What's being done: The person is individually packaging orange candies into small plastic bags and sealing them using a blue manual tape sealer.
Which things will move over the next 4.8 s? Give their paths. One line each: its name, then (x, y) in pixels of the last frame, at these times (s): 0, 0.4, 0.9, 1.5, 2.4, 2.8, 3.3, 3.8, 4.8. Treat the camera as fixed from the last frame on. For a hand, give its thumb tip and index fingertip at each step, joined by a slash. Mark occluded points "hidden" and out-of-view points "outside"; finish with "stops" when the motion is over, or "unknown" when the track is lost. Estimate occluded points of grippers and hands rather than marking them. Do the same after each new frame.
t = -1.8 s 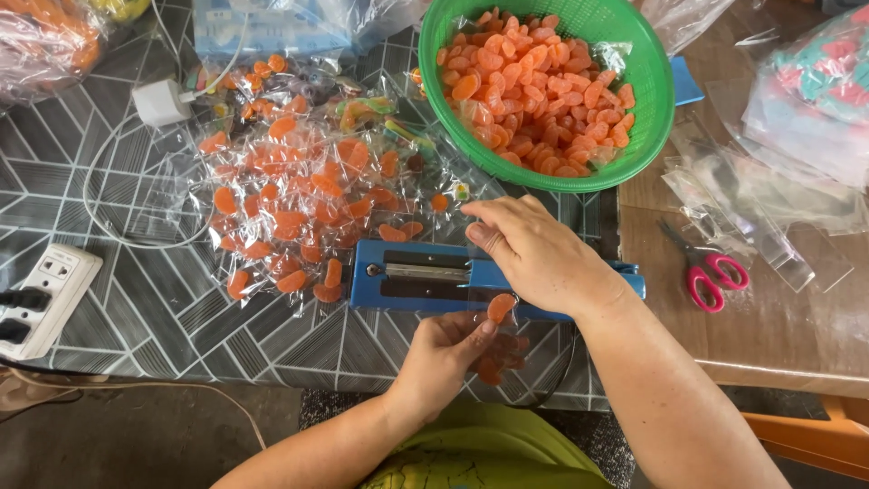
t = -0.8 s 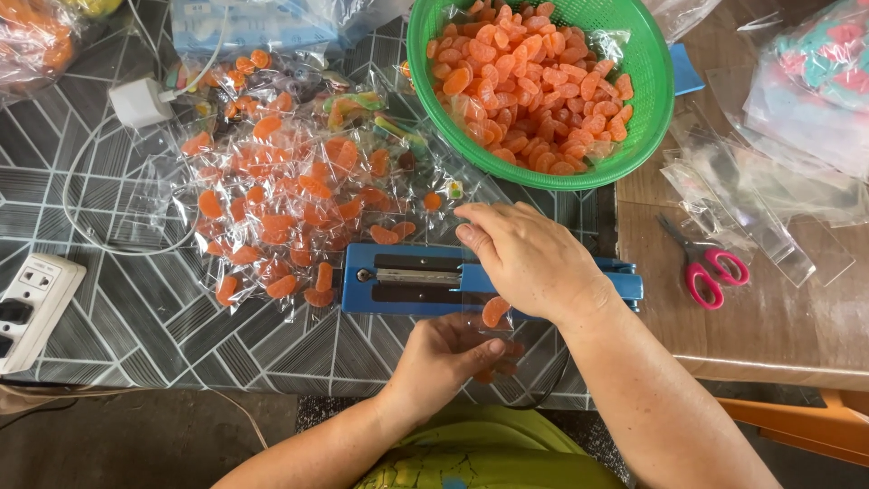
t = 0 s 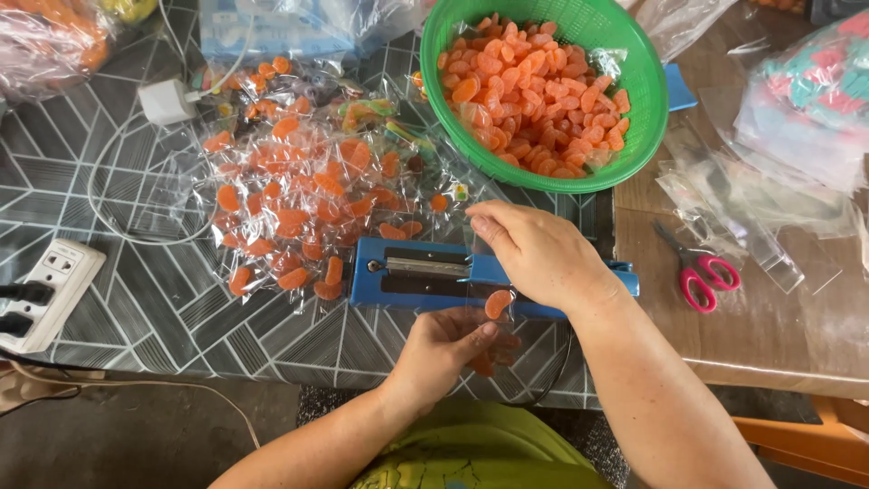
left hand: (498, 324)/(508, 329) (494, 320)/(507, 331) (482, 308)/(503, 325) (480, 311)/(500, 333) (489, 320)/(514, 344) (490, 329)/(508, 363) (494, 329)/(515, 333) (505, 334)/(514, 320) (508, 333)/(514, 317)
right hand: (480, 219)/(470, 211) (560, 283)/(565, 266) (517, 322)/(491, 273) (506, 316)/(492, 271) (585, 235)/(572, 225) (516, 211)/(491, 207) (497, 222)/(491, 198) (497, 226)/(493, 196) (516, 214)/(503, 195)

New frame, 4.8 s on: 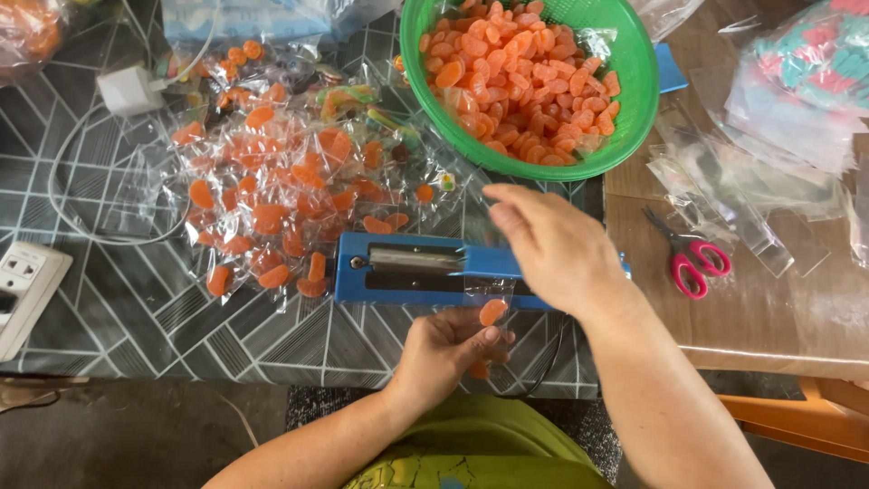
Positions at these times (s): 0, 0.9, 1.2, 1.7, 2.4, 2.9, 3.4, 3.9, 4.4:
clear plastic sleeve with orange candies: (486, 329) (482, 328) (480, 329) (480, 330) (496, 325) (510, 325) (482, 321) (470, 334) (459, 330)
left hand: (496, 331)/(503, 313) (492, 327)/(503, 328) (491, 327)/(502, 327) (490, 329)/(503, 332) (500, 312)/(492, 272) (506, 342)/(504, 278) (465, 296)/(474, 273) (476, 322)/(485, 313) (483, 314)/(472, 316)
right hand: (502, 209)/(488, 190) (507, 320)/(498, 276) (507, 314)/(483, 271) (512, 324)/(488, 274) (528, 312)/(499, 311) (522, 309)/(499, 314) (484, 346)/(467, 343) (598, 140)/(593, 135) (557, 122)/(545, 113)

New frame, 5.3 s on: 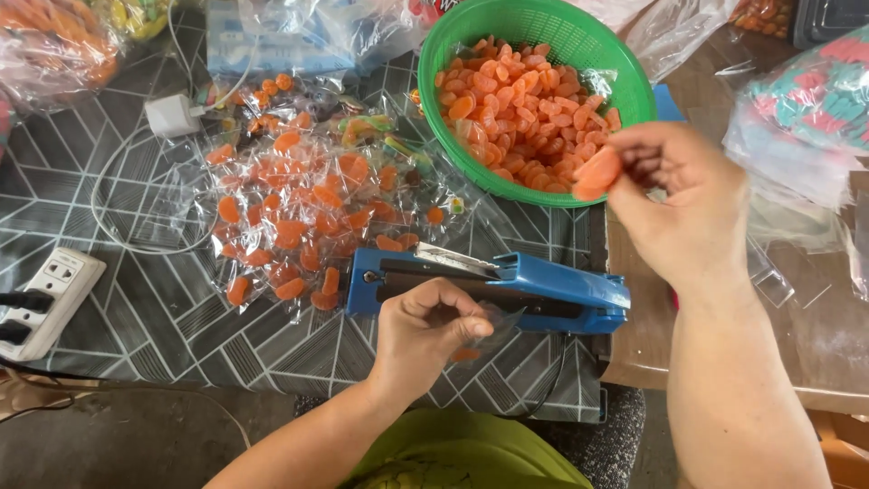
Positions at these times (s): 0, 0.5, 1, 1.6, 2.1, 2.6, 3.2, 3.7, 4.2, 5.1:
clear plastic sleeve with orange candies: (486, 331) (482, 331) (491, 335) (491, 337) (494, 331) (502, 332) (502, 327) (498, 327) (494, 338) (501, 360)
orange jelly candy slice: (597, 173) (553, 154) (535, 307) (522, 325) (516, 313) (519, 323) (523, 315) (511, 319) (500, 332) (510, 349)
left hand: (482, 325)/(477, 311) (481, 323)/(472, 318) (494, 335)/(486, 324) (499, 340)/(485, 330) (499, 340)/(485, 327) (500, 343)/(489, 329) (498, 340)/(486, 327) (496, 336)/(483, 322) (496, 343)/(487, 327) (503, 358)/(509, 345)
right hand: (598, 167)/(596, 143) (601, 165)/(546, 167) (540, 311)/(536, 301) (525, 328)/(529, 317) (519, 324)/(524, 316) (528, 334)/(522, 325) (522, 327)/(529, 313) (519, 331)/(514, 320) (515, 359)/(506, 328) (517, 357)/(505, 341)

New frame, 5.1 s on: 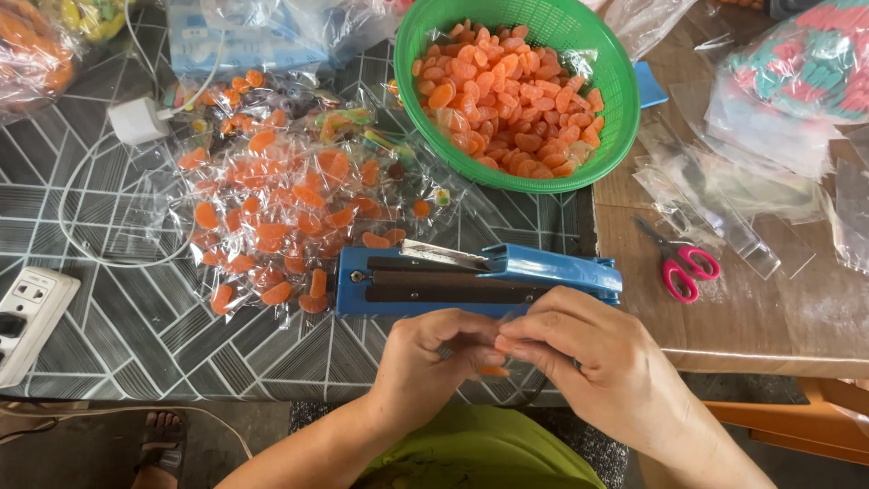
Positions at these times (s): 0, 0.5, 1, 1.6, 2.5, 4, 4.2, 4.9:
clear plastic sleeve with orange candies: (496, 355) (491, 347) (494, 354) (489, 363) (476, 329) (483, 340) stops
orange jelly candy slice: (504, 342) (490, 341) (493, 351) (487, 370) hidden (483, 311) stops
left hand: (498, 351)/(503, 338) (503, 361)/(496, 332) (503, 363)/(498, 351) (466, 347)/(476, 355) (482, 332)/(493, 356) (483, 327)/(502, 332) (482, 327)/(501, 332) (488, 338)/(503, 337)
right hand: (511, 351)/(499, 335) (518, 352)/(495, 338) (528, 345)/(533, 319) (525, 342)/(501, 340) (451, 386)/(462, 278) (457, 222)/(447, 219) (450, 224)/(446, 221) (447, 228)/(448, 226)

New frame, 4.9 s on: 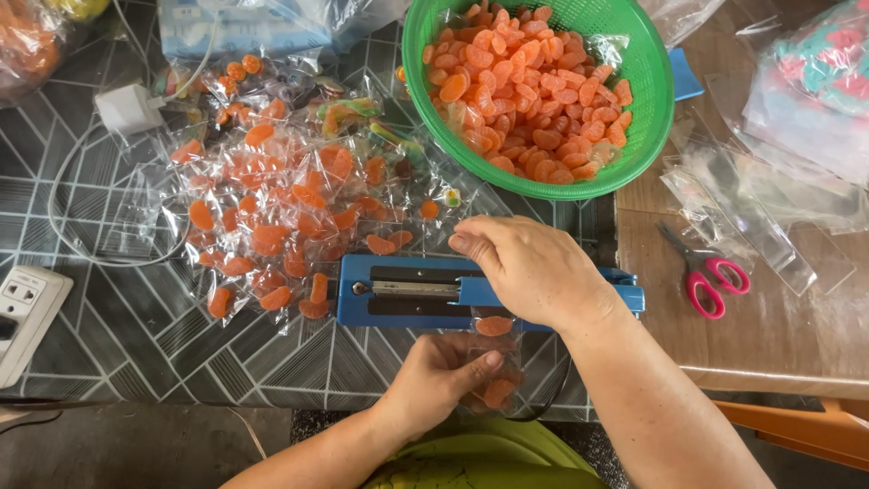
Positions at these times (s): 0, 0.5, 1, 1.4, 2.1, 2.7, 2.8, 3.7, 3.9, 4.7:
left hand: (499, 355)/(515, 351) (501, 360)/(515, 350) (507, 374)/(519, 362) (508, 375)/(520, 360) (495, 353)/(512, 347) (494, 344)/(512, 358) (495, 342)/(508, 364) (494, 356)/(510, 341) (496, 363)/(505, 335) (471, 291)/(466, 298)
right hand: (458, 238)/(459, 232) (462, 237)/(462, 235) (462, 238)/(462, 235) (462, 236)/(464, 235) (557, 253)/(555, 230) (512, 349)/(500, 297) (503, 344)/(493, 294) (543, 345)/(524, 297) (561, 351)/(551, 303) (505, 357)/(481, 351)

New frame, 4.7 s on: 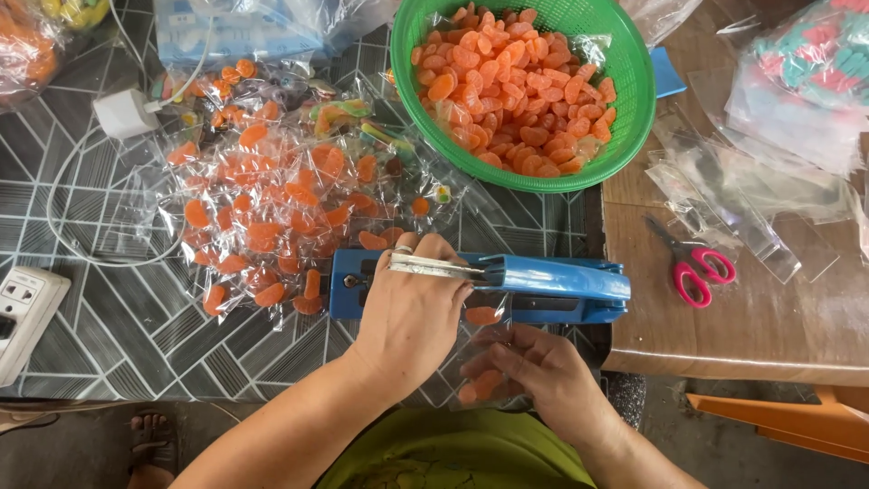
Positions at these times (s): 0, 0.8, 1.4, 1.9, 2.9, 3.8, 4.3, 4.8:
clear plastic sleeve with orange candies: (485, 345) (487, 349) (410, 334) (414, 345) (498, 373) (472, 362) (485, 392) (467, 376)
orange jelly candy slice: (482, 315) (490, 335) (407, 310) (420, 324) hidden hidden hidden hidden
pink-handled scissors: (693, 265) (693, 265) (691, 264) (709, 366) (560, 454) (514, 422) (504, 418) (510, 386)
left hand: (463, 283)/(458, 290) (474, 316)/(462, 283) (417, 360)/(420, 319) (420, 374)/(432, 316) (470, 424)/(512, 384) (457, 413)/(489, 363) (310, 261)/(270, 145) (470, 414)/(424, 319)
right hand: (496, 346)/(473, 343) (493, 353)/(473, 364) (702, 291)/(702, 266) (702, 380)/(707, 335) (537, 480)/(522, 431) (498, 445)/(478, 402) (478, 436)/(466, 376) (474, 389)/(495, 336)

